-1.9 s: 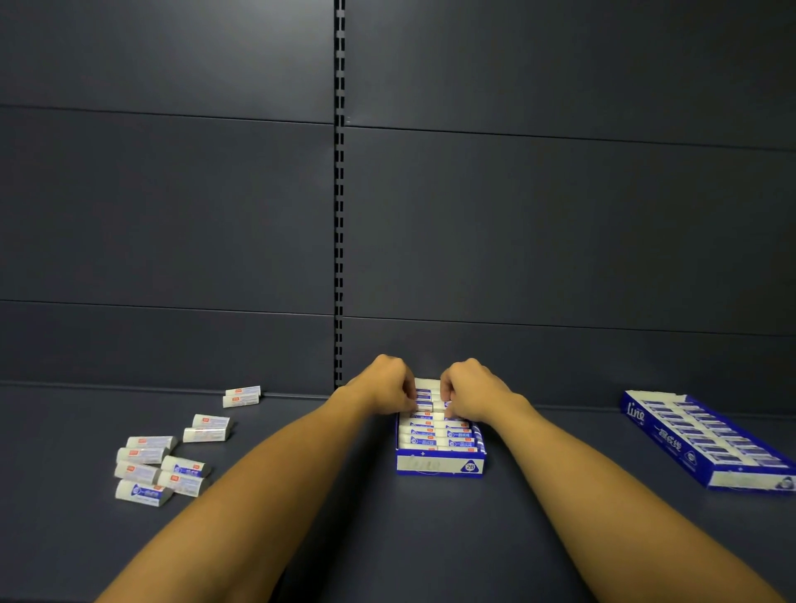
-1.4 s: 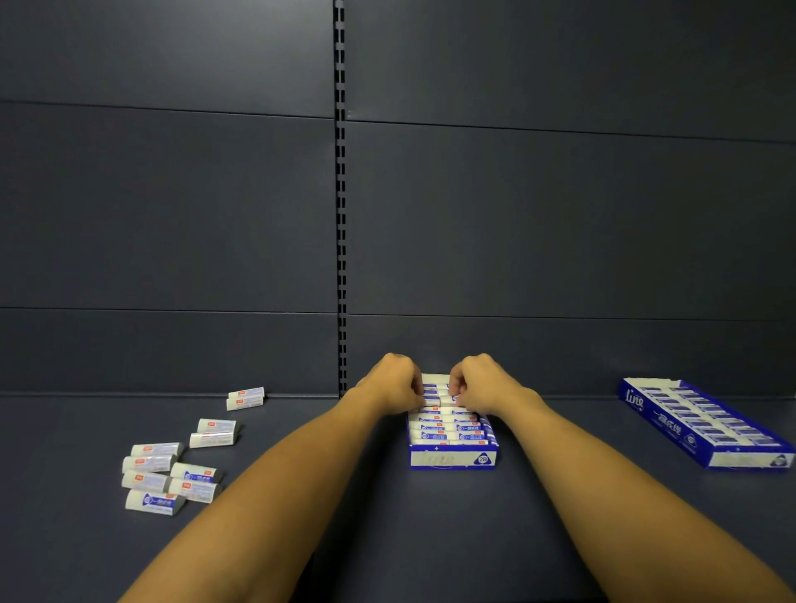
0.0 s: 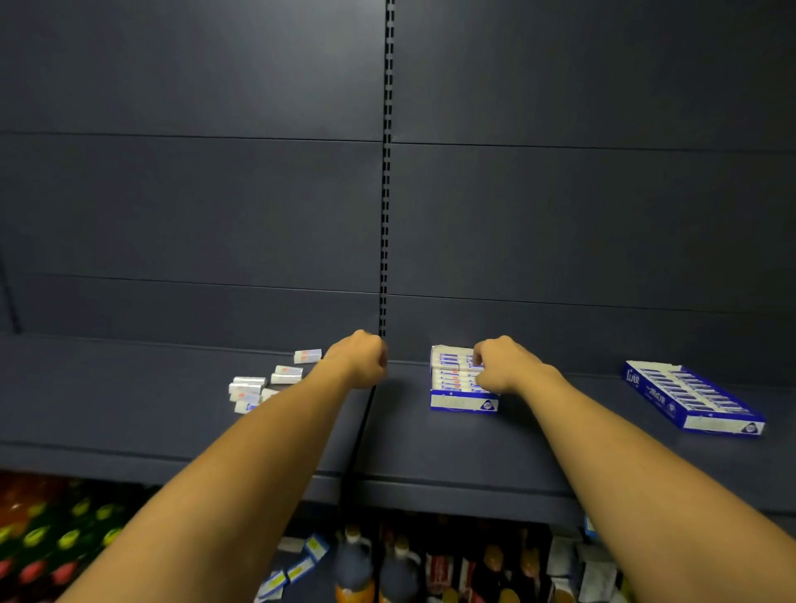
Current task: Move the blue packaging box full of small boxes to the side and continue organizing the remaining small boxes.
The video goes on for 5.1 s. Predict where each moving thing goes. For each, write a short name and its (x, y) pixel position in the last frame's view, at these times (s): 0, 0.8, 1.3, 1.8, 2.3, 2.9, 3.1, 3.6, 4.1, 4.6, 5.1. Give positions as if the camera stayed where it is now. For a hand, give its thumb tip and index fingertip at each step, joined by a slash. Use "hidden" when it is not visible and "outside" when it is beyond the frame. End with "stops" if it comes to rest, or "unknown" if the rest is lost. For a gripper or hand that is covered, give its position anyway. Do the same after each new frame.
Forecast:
small white eraser with blue and red label: (289, 370) (289, 370) (289, 370) (289, 370) (280, 372) (267, 370) (267, 370) (262, 360) (260, 360) (313, 358) (374, 370)
small white eraser with blue and red label: (286, 379) (286, 379) (286, 379) (286, 379) (286, 379) (284, 380) (284, 379) (284, 376) (309, 358) (376, 362) (460, 375)
left hand: (373, 367)/(375, 371) (258, 365)/(266, 367) (261, 356)/(271, 359) (287, 360)/(294, 360) (280, 368)/(284, 370) (268, 373)/(278, 368) (267, 371)/(277, 365) (262, 364)/(272, 357) (256, 362)/(266, 356) (309, 360)/(315, 348) (367, 375)/(371, 363)
right hand: (482, 378)/(480, 368) (341, 367)/(332, 361) (322, 364)/(314, 356) (315, 362)/(309, 354) (314, 359)/(309, 353) (287, 379)/(293, 371) (288, 386)/(287, 377) (291, 390)/(292, 374) (320, 360)/(315, 353) (396, 365)/(388, 358) (474, 384)/(471, 367)

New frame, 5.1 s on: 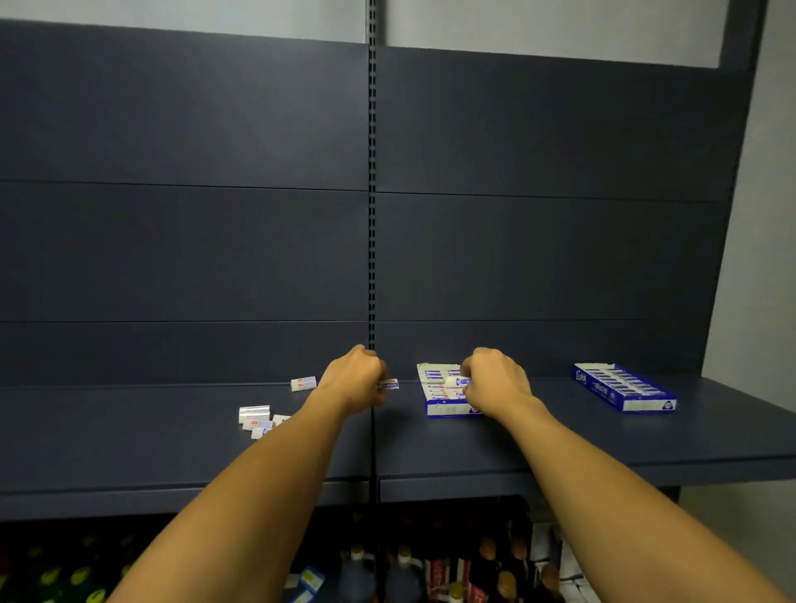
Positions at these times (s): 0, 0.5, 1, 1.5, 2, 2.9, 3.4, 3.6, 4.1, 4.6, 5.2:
small white eraser with blue and red label: (387, 384) (420, 373) (425, 362) (436, 371) (436, 383) (436, 381) (436, 381) (436, 381) hidden hidden hidden
small white eraser with blue and red label: (458, 382) (479, 369) (463, 368) (462, 365) (454, 367) (457, 383) (456, 384) (457, 383) hidden hidden hidden
left hand: (380, 389)/(381, 379) (418, 374)/(415, 364) (423, 366)/(421, 360) (436, 376)/(435, 368) (435, 382)/(434, 374) (433, 378)/(434, 369) (423, 365)/(426, 361) (416, 366)/(422, 363) (369, 367)/(371, 365) (297, 384)/(297, 381) (224, 400)/(230, 390)
right hand: (469, 388)/(465, 375) (477, 379)/(480, 367) (462, 373)/(461, 364) (460, 371)/(461, 363) (452, 373)/(453, 363) (457, 388)/(454, 377) (455, 387)/(455, 377) (458, 379)/(456, 370) (446, 371)/(444, 365) (404, 374)/(405, 372) (343, 390)/(338, 386)

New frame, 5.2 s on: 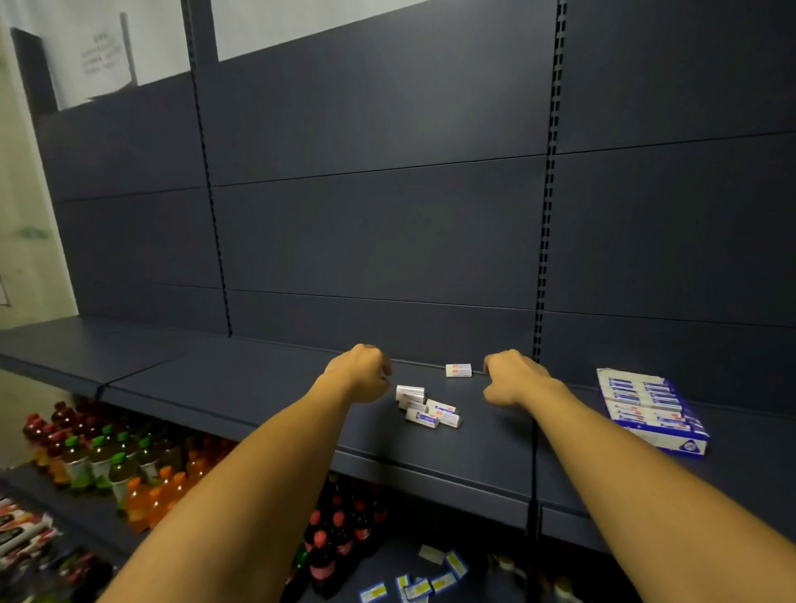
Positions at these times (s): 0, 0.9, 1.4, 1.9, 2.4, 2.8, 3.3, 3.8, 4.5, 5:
small white eraser with blue and red label: (458, 367) (458, 367) (456, 366) (420, 357) (402, 356) (425, 343) (478, 356) (531, 367) (609, 381) (638, 375)
small white eraser with blue and red label: (459, 373) (459, 373) (459, 373) (458, 373) (456, 374) (476, 358) (520, 368) (601, 386) (698, 414) (685, 384)
left hand: (382, 377)/(388, 367) (432, 353)/(437, 355) (446, 364)/(447, 366) (412, 360)/(418, 354) (395, 355)/(400, 353) (419, 343)/(424, 338) (469, 354)/(475, 350) (520, 365)/(525, 360) (599, 383)/(598, 370) (624, 373)/(626, 366)
right hand: (500, 388)/(495, 381) (506, 374)/(497, 365) (512, 371)/(507, 363) (461, 370)/(466, 361) (456, 373)/(459, 370) (477, 363)/(480, 356) (517, 375)/(525, 366) (599, 390)/(609, 377) (697, 416)/(702, 400) (679, 389)/(684, 378)

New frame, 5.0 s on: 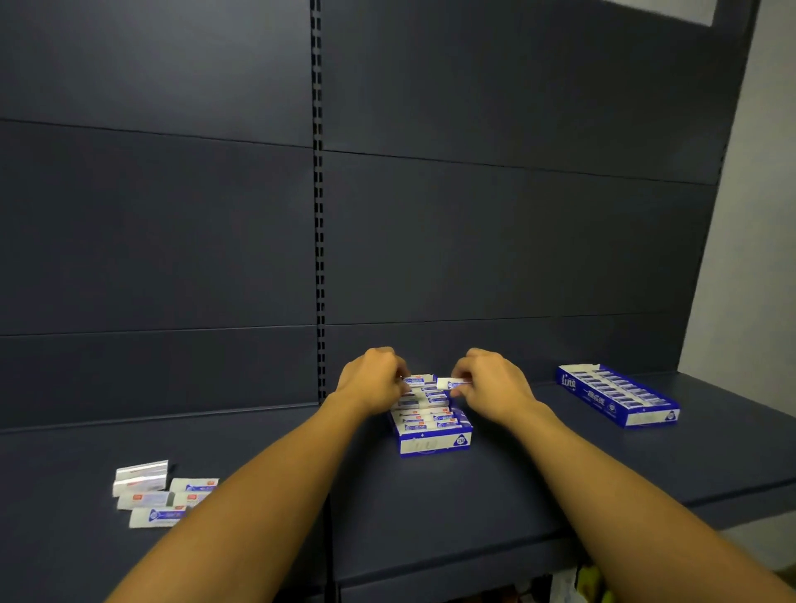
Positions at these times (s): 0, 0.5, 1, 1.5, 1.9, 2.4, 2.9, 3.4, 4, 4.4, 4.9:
small white eraser with blue and red label: (417, 380) (410, 386) (407, 405) (407, 410) (408, 410) (408, 412) (408, 410) hidden hidden hidden hidden
small white eraser with blue and red label: (453, 383) (441, 389) (437, 395) (438, 397) (438, 400) (435, 409) (434, 409) hidden hidden hidden hidden
left hand: (406, 382)/(407, 373) (405, 386)/(404, 377) (408, 407)/(404, 398) (404, 415)/(404, 401) (403, 412)/(402, 403) (402, 411)/(402, 401) (404, 409)/(402, 399) (343, 395)/(347, 390) (201, 452)/(198, 459) (108, 470)/(123, 462) (75, 477)/(99, 469)
right hand: (449, 389)/(451, 377) (439, 396)/(442, 386) (433, 400)/(438, 389) (437, 401)/(438, 387) (435, 405)/(438, 390) (430, 414)/(434, 396) (431, 415)/(435, 399) (424, 400)/(416, 391) (370, 421)/(360, 418) (295, 439)/(289, 438) (244, 450)/(239, 444)

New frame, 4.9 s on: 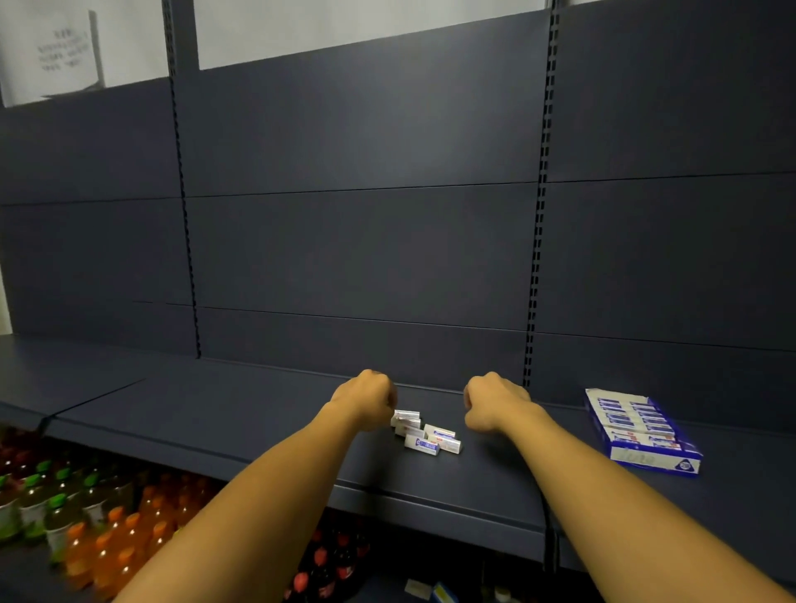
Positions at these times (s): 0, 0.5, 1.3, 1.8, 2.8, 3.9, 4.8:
small white eraser with blue and red label: (407, 414) (407, 414) (404, 411) (392, 402) (436, 384) (554, 416) (612, 402)
small white eraser with blue and red label: (440, 431) (440, 431) (434, 430) (431, 426) (485, 408) (672, 452) (666, 420)
left hand: (382, 403)/(389, 403) (395, 402)/(399, 400) (398, 412)/(399, 408) (382, 403)/(386, 398) (425, 388)/(432, 383) (529, 416)/(540, 413) (593, 401)/(603, 398)
right hand: (479, 412)/(474, 409) (471, 402)/(462, 402) (445, 436)/(446, 430) (436, 435)/(438, 425) (488, 412)/(493, 407) (669, 459)/(684, 444) (670, 425)/(668, 417)

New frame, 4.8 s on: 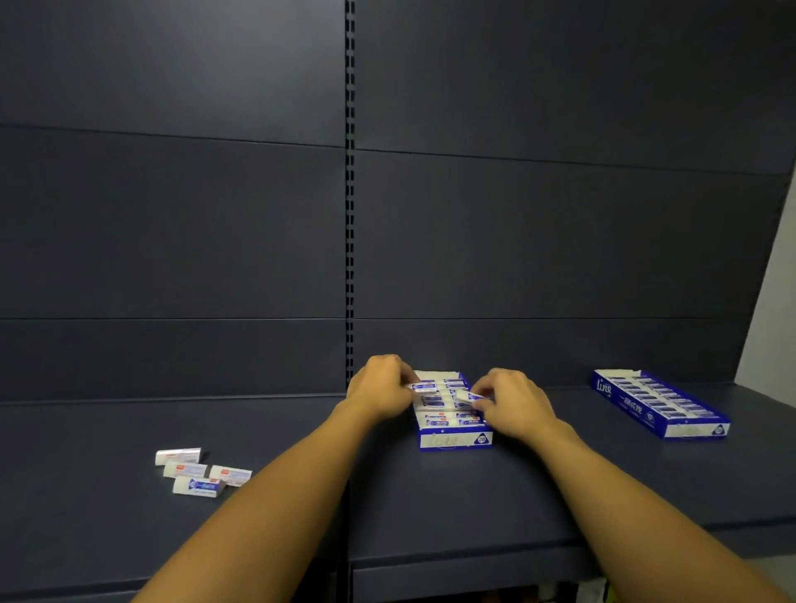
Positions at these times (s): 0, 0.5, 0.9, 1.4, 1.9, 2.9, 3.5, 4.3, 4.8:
small white eraser with blue and red label: (424, 387) (430, 398) (434, 410) (434, 412) (435, 413) (434, 412) hidden hidden hidden
small white eraser with blue and red label: (469, 397) (465, 389) (460, 395) (464, 403) (463, 404) (461, 412) hidden hidden hidden
left hand: (407, 388)/(417, 384) (426, 402)/(428, 393) (426, 410)/(430, 397) (428, 410)/(431, 395) (432, 406)/(430, 398) (431, 408)/(429, 402) (358, 402)/(360, 395) (151, 445)/(166, 441) (117, 453)/(136, 442)
right hand: (472, 402)/(471, 393) (468, 395)/(469, 387) (463, 399)/(461, 388) (464, 406)/(463, 391) (463, 408)/(461, 391) (461, 414)/(459, 401) (442, 393)/(436, 392) (340, 423)/(333, 420) (264, 426)/(256, 421)

